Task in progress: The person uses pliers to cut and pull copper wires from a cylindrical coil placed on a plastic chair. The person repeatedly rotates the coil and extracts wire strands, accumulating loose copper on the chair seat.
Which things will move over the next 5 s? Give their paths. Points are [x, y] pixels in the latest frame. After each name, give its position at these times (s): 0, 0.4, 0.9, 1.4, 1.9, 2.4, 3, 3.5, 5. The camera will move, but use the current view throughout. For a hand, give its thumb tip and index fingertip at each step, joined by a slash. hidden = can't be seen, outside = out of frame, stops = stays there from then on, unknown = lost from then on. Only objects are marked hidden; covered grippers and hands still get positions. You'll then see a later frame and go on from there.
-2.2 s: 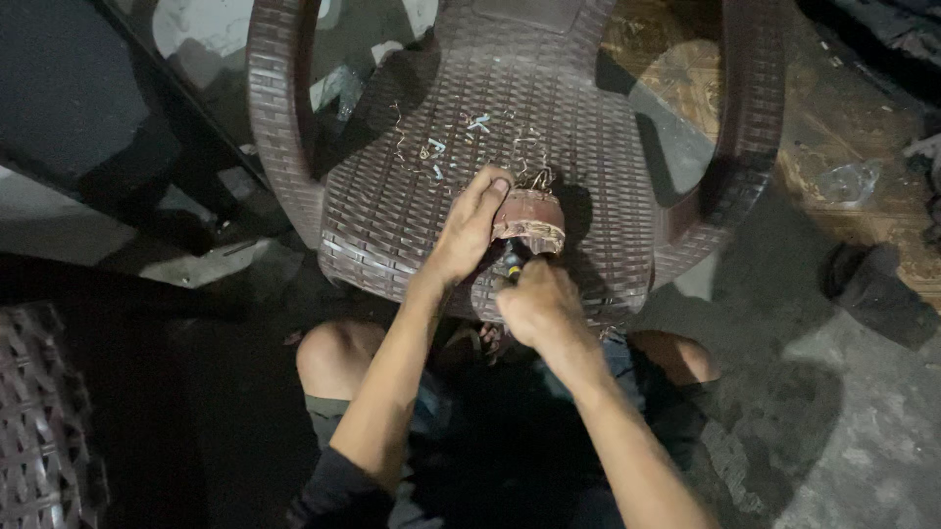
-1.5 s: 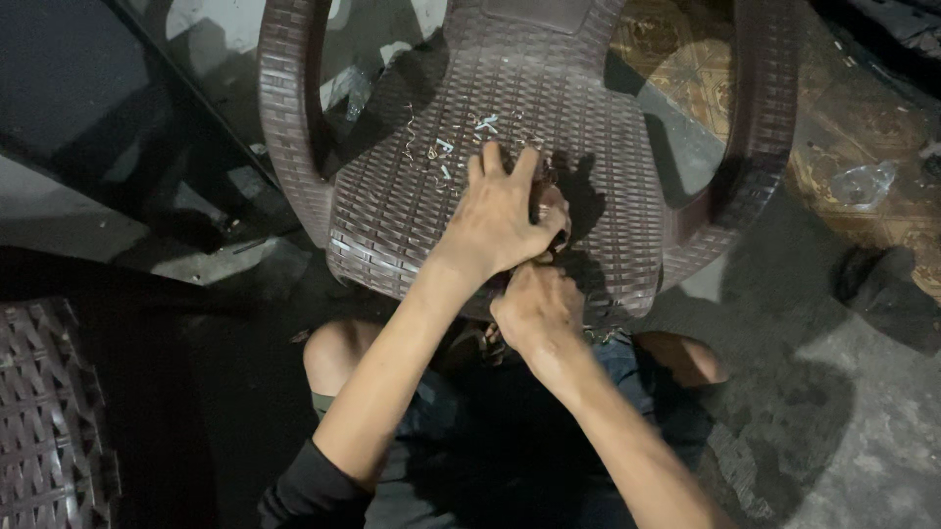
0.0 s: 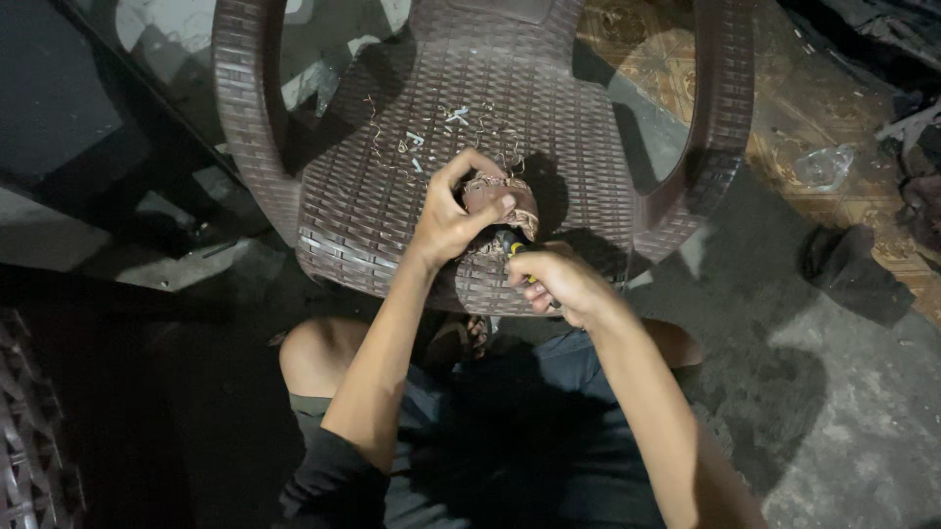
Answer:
needle-nose pliers with yellow and black handles: [516, 250] [515, 252] [501, 262] [519, 251] [519, 278] [518, 292] [542, 290] [536, 287] [512, 301]
left hand: [507, 203]/[496, 183] [503, 193]/[491, 178] [504, 195]/[490, 177] [490, 174]/[475, 167] [497, 180]/[482, 172] [499, 179]/[482, 173] [495, 173]/[479, 165] [495, 177]/[479, 167] [483, 181]/[477, 179]
right hand: [514, 270]/[519, 280] [519, 270]/[518, 277] [490, 276]/[521, 272] [524, 276]/[522, 282] [518, 311]/[507, 304] [516, 332]/[505, 323] [538, 310]/[559, 271] [528, 299]/[555, 258] [523, 324]/[496, 321]

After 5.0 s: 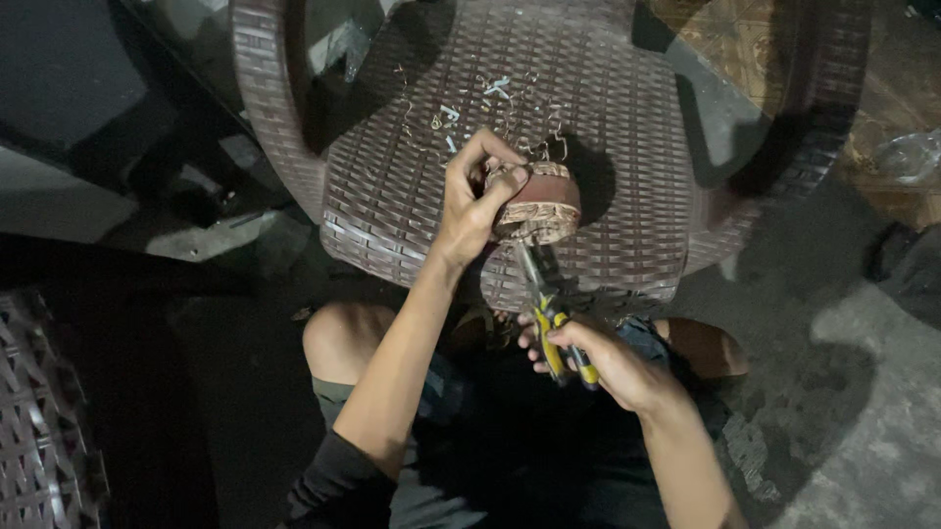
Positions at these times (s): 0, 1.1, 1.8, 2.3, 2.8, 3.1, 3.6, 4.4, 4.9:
needle-nose pliers with yellow and black handles: [545, 306] [550, 298] [551, 296] [551, 283] [547, 281] [544, 286] [534, 275] [533, 275] [541, 279]
left hand: [520, 175]/[513, 171] [507, 178]/[498, 178] [506, 168]/[496, 172] [507, 165]/[493, 172] [504, 170]/[490, 175] [504, 167]/[489, 174] [511, 166]/[500, 173] stops
right hand: [557, 334]/[526, 326] [574, 314]/[534, 320] [546, 322]/[582, 285] [534, 292]/[565, 293] [557, 267]/[537, 301] [543, 304]/[534, 315] [522, 297]/[544, 300] [534, 282]/[515, 300] [534, 301]/[562, 283]

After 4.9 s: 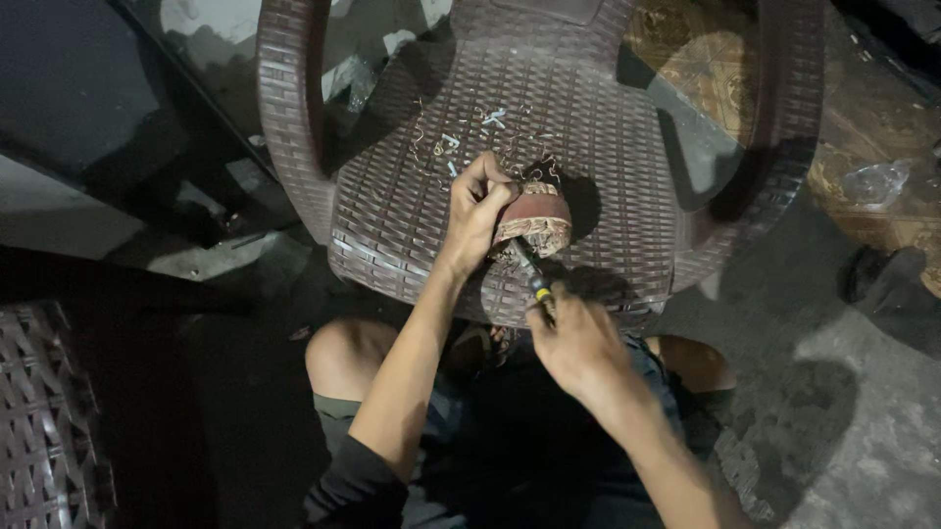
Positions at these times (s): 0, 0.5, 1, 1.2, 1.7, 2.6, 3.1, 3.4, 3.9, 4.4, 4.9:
reddish-brown cylindrical coil with copper wire: [532, 219] [536, 216] [533, 222] [533, 222] [532, 222] [535, 221] [547, 209] [559, 210] [557, 212] [534, 210] [531, 205]
needle-nose pliers with yellow and black handles: [538, 287] [542, 277] [541, 275] [538, 274] [538, 264] [536, 279] [533, 260] [528, 279] [539, 278] [555, 264] [557, 266]
left hand: [510, 190]/[500, 193] [514, 188]/[502, 193] [510, 192]/[500, 195] [513, 191]/[505, 196] [514, 191]/[504, 196] [512, 193]/[512, 193] [527, 176]/[504, 140] [579, 206]/[554, 153] [579, 243]/[557, 164] [549, 210]/[527, 186] [555, 203]/[531, 183]
right hand: [532, 307]/[558, 291] [548, 267]/[538, 290] [560, 269]/[527, 287] [553, 269]/[526, 294] [521, 264]/[544, 270] [550, 275]/[519, 297] [525, 266]/[556, 259] [517, 286]/[538, 279] [527, 278]/[542, 274] [553, 265]/[541, 277] [539, 262]/[572, 250]

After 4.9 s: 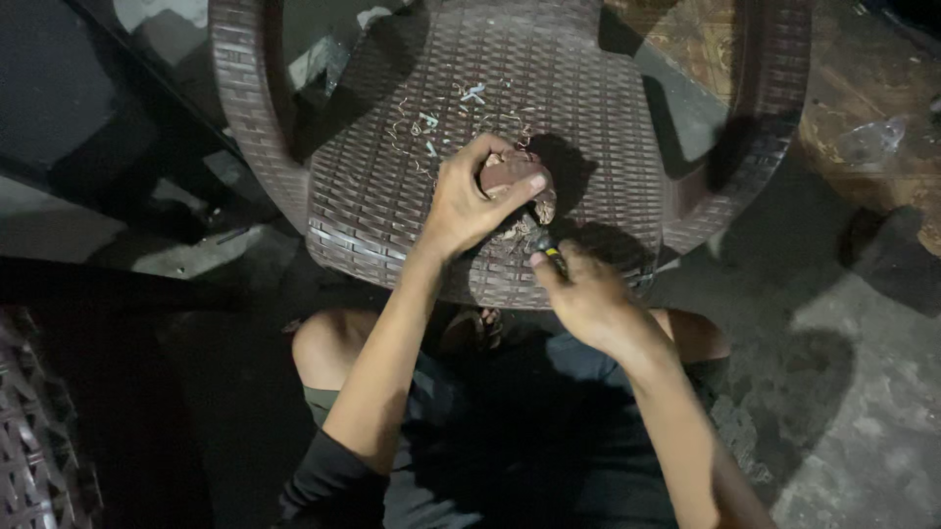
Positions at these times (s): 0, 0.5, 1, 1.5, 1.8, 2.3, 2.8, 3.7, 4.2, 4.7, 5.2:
needle-nose pliers with yellow and black handles: [548, 250] [536, 248] [539, 257] [547, 271] [538, 261] [515, 243] [540, 241] [546, 285] [561, 282] [546, 282] [535, 273]
left hand: [542, 185]/[517, 164] [550, 179]/[520, 164] [551, 184]/[514, 170] [554, 190]/[522, 159] [554, 183]/[524, 159] [551, 186]/[522, 159] [537, 177]/[516, 163] [528, 167]/[509, 158] stops
right hand: [529, 247]/[564, 233] [525, 252]/[558, 232] [532, 274]/[556, 262] [540, 292]/[564, 287] [537, 280]/[554, 262] [511, 260]/[521, 270] [527, 241]/[536, 263] [563, 292]/[550, 311] [552, 306]/[550, 308] [541, 302]/[563, 280] [551, 272]/[538, 295]

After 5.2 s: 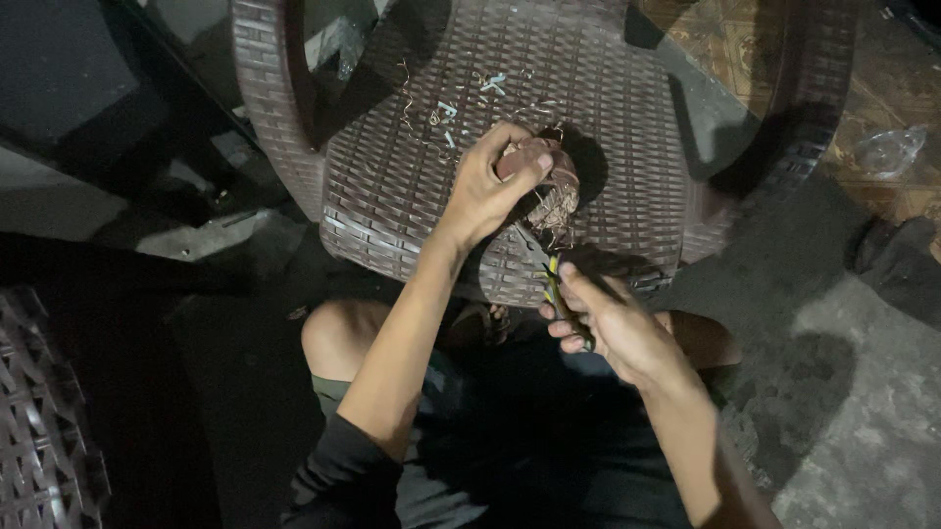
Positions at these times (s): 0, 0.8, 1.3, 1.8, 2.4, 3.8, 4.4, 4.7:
needle-nose pliers with yellow and black handles: [553, 270] [540, 278] [557, 243] [560, 246] [563, 256] [547, 234] [555, 236] [553, 248]
left hand: [547, 163]/[536, 151] [561, 170]/[528, 153] [564, 185]/[526, 154] [561, 185]/[534, 160] [566, 181]/[533, 161] [564, 185]/[544, 153] [563, 187]/[543, 156] [571, 191]/[544, 163]
right hand: [570, 270]/[554, 293] [532, 294]/[555, 288] [551, 252]/[570, 279] [573, 235]/[567, 260] [556, 265]/[579, 256] [541, 249]/[558, 244] [566, 235]/[545, 255] [539, 261]/[568, 244]

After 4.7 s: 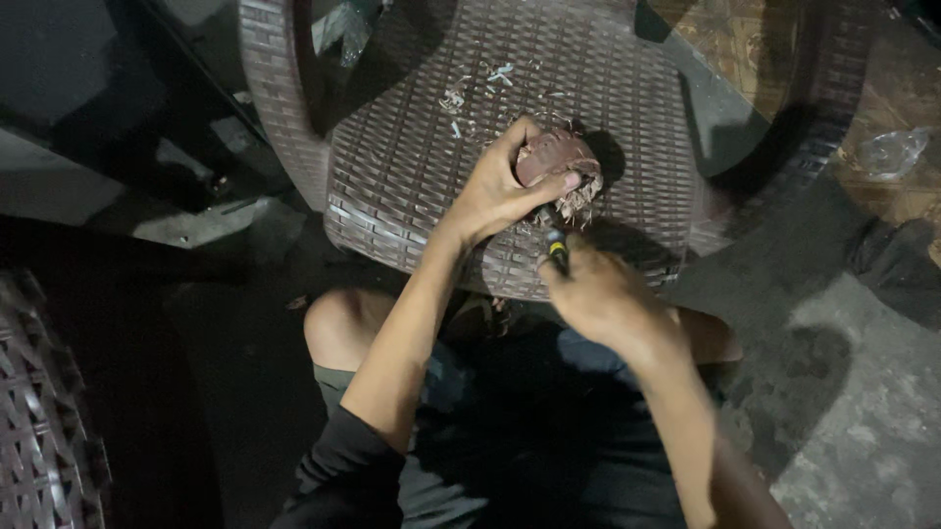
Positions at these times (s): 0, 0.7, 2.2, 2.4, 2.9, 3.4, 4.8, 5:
reddish-brown cylindrical coil with copper wire: [559, 170] [555, 167] [542, 187] [545, 186] [545, 183] [555, 169] [570, 187] [565, 185]
needle-nose pliers with yellow and black handles: [557, 242] [578, 226] [605, 133] [599, 145] [622, 147] [621, 149] [634, 158] [633, 158]
left hand: [577, 184]/[549, 156] [573, 186]/[546, 159] [524, 146]/[524, 155] [518, 130]/[505, 118] [528, 139]/[527, 135] [503, 69]/[495, 76] [575, 130]/[535, 112] [514, 50]/[510, 38]
right hand: [543, 256]/[572, 239] [594, 229]/[572, 232] [560, 197]/[590, 145] [576, 184]/[600, 164] [578, 196]/[612, 151] [585, 195]/[610, 158] [597, 208]/[626, 164] [585, 215]/[627, 160]

